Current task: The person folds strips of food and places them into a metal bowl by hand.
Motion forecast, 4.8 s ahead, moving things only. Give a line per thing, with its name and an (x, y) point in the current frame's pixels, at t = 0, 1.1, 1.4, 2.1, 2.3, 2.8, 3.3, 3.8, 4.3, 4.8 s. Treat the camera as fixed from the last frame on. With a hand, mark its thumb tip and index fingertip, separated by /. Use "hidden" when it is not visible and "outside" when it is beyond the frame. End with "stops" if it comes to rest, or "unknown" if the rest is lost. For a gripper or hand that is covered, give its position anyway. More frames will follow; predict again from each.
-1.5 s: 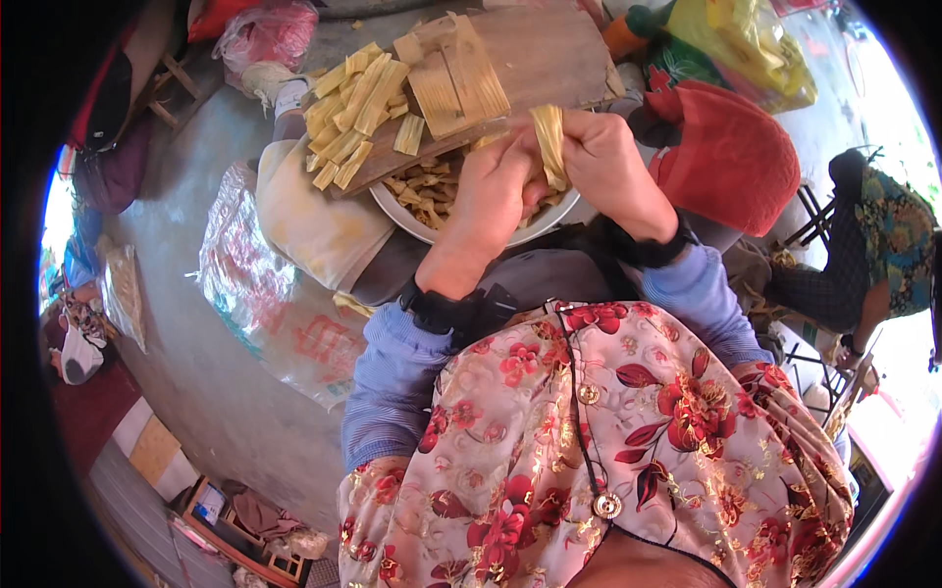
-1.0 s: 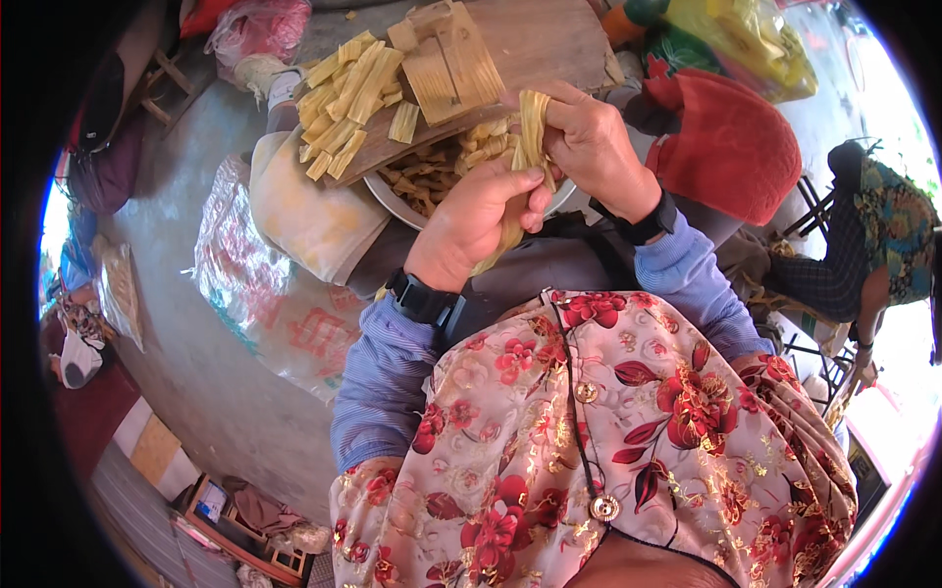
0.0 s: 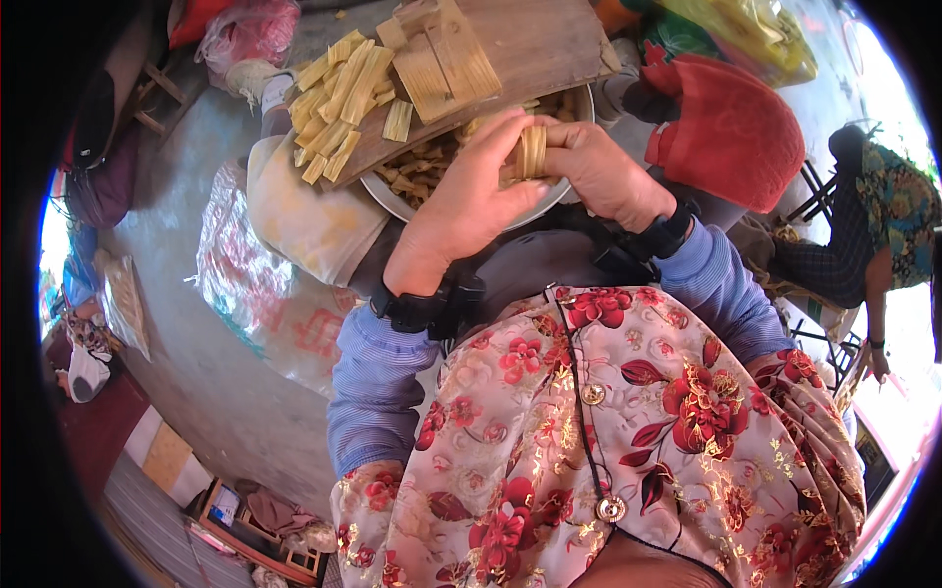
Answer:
long yellow tofu skin strip: (531, 151) (529, 123) (500, 152) (527, 506) (563, 518) (495, 132) (454, 94) (414, 85) (525, 158) (535, 106)
left hand: (534, 165)/(539, 119) (517, 133)/(524, 119) (475, 159)/(486, 170) (522, 526)/(561, 462) (505, 401)/(501, 358) (511, 162)/(484, 168) (430, 112)/(429, 102) (404, 81)/(396, 82) (517, 147)/(529, 161) (524, 111)/(547, 113)
right hand: (527, 158)/(513, 159) (554, 116)/(548, 114) (631, 85)/(630, 70) (555, 464)/(480, 395) (583, 476)/(463, 360) (529, 142)/(507, 120) (500, 81)/(494, 70) (504, 63)/(498, 54) (516, 78)/(507, 66) (536, 102)/(511, 91)

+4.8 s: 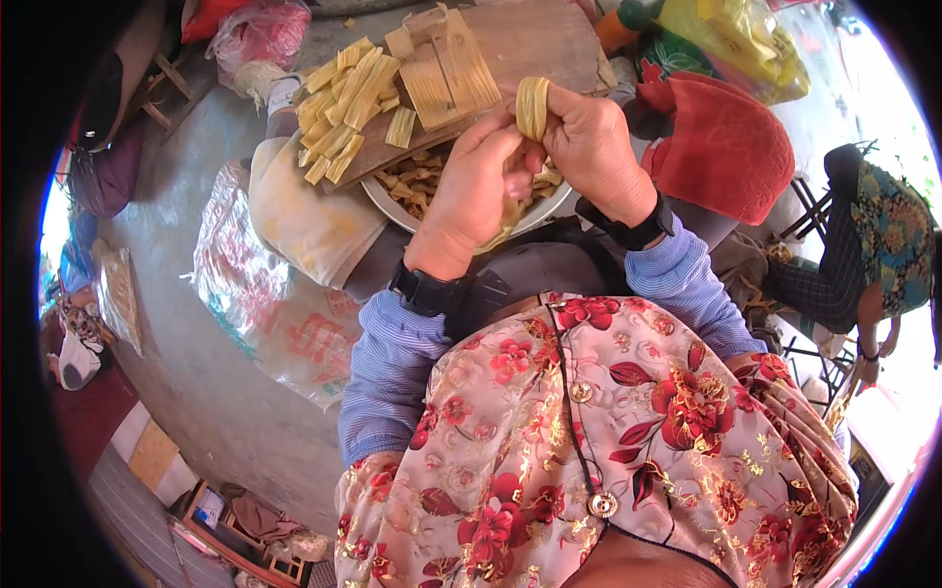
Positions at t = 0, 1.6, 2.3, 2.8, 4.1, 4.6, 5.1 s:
long yellow tofu skin strip: (531, 118) (531, 143) (556, 119) (528, 148) (446, 101) (418, 91) (440, 119)
left hand: (521, 122)/(543, 125) (534, 144)/(523, 111) (545, 143)/(558, 150) (510, 163)/(503, 154) (418, 114)/(423, 112) (404, 88)/(403, 88) (452, 133)/(460, 114)
right hand: (533, 114)/(510, 103) (518, 152)/(513, 151) (560, 113)/(558, 109) (560, 149)/(564, 137) (493, 84)/(489, 85) (496, 74)/(497, 70) (521, 164)/(515, 153)

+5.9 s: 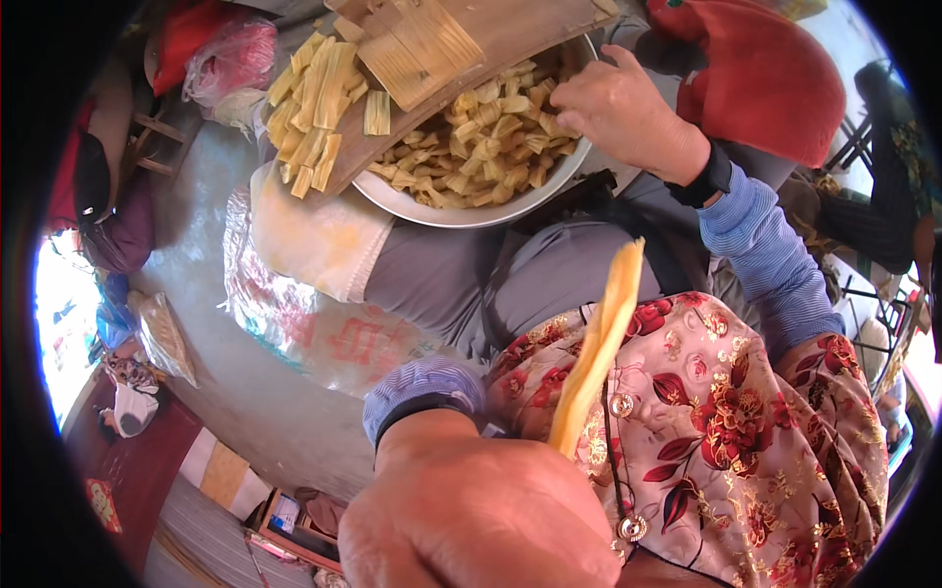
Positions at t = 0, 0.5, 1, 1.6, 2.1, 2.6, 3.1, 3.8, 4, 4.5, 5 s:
long yellow tofu skin strip: (596, 353) (433, 176) (531, 221) (549, 172) (567, 122) (551, 76) (540, 125) (524, 84) (527, 92) (533, 84) (523, 114)
left hand: outside (440, 196)/(433, 178) (551, 168)/(573, 163) (536, 118)/(566, 123) (503, 73)/(522, 97) (562, 113)/(566, 111) (533, 147)/(527, 97) (500, 90)/(523, 89) (522, 129)/(542, 144) (508, 114)/(501, 131) (521, 126)/(499, 136)
right hand: (575, 114)/(572, 106) (556, 100)/(551, 82) (522, 148)/(528, 128) (514, 117)/(524, 97) (540, 149)/(540, 158) (548, 63)/(521, 34) (523, 119)/(505, 141) (534, 82)/(533, 84) (541, 69)/(533, 74) (561, 70)/(554, 71) (548, 117)/(522, 90)

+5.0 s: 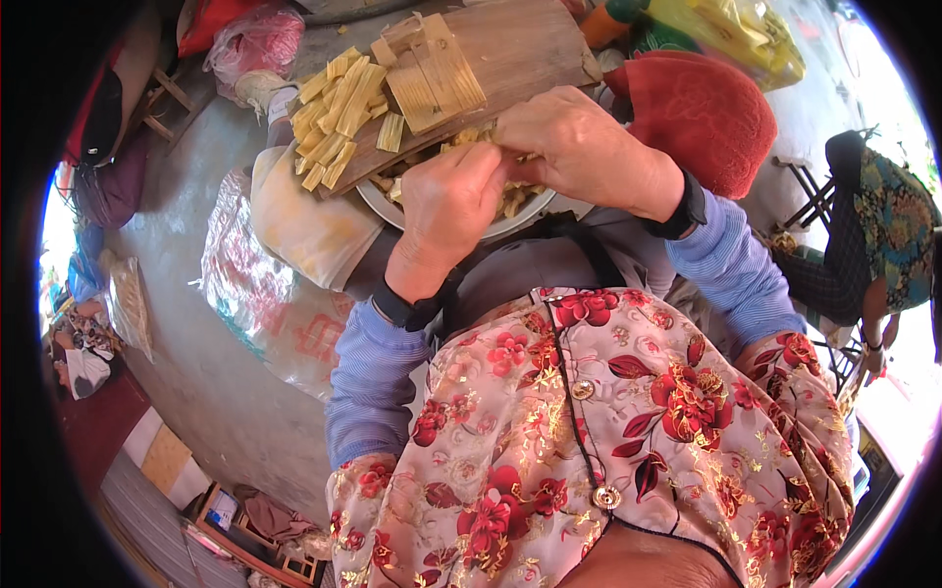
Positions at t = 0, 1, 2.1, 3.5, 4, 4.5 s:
long yellow tofu skin strip: (508, 154) (528, 157) (522, 141) (519, 139) (534, 147) (537, 151)
left hand: (505, 164)/(486, 170) (526, 143)/(533, 140) (518, 148)/(525, 127) (507, 153)/(507, 129) (514, 162)/(520, 142) (515, 154)/(518, 161)
right hand: (527, 160)/(511, 135) (540, 151)/(524, 137) (529, 124)/(524, 127) (529, 147)/(519, 147) (546, 151)/(529, 147) (562, 155)/(563, 146)

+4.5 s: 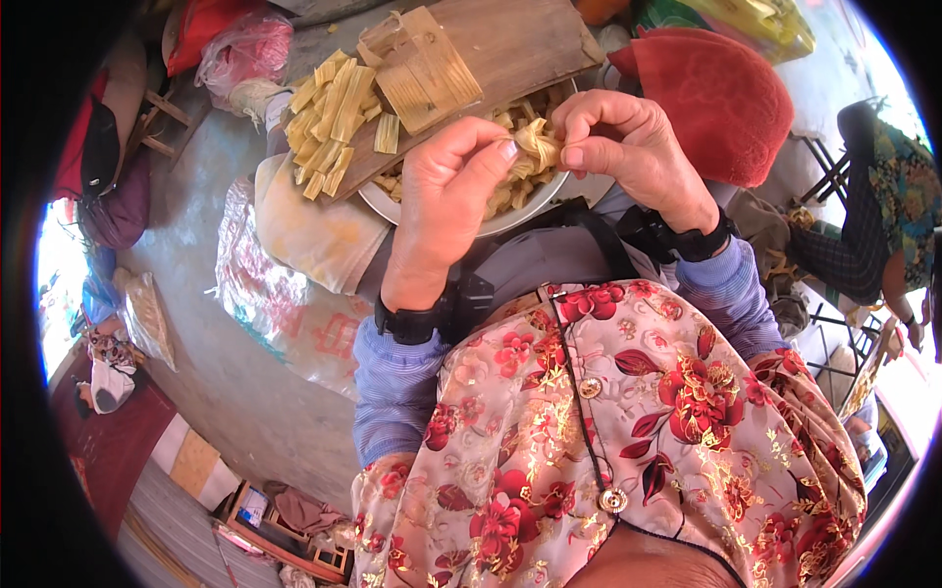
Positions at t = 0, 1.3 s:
long yellow tofu skin strip: (536, 146) (538, 194)
left hand: (513, 150)/(517, 156) (521, 206)/(516, 200)
right hand: (563, 148)/(563, 139) (570, 203)/(574, 183)

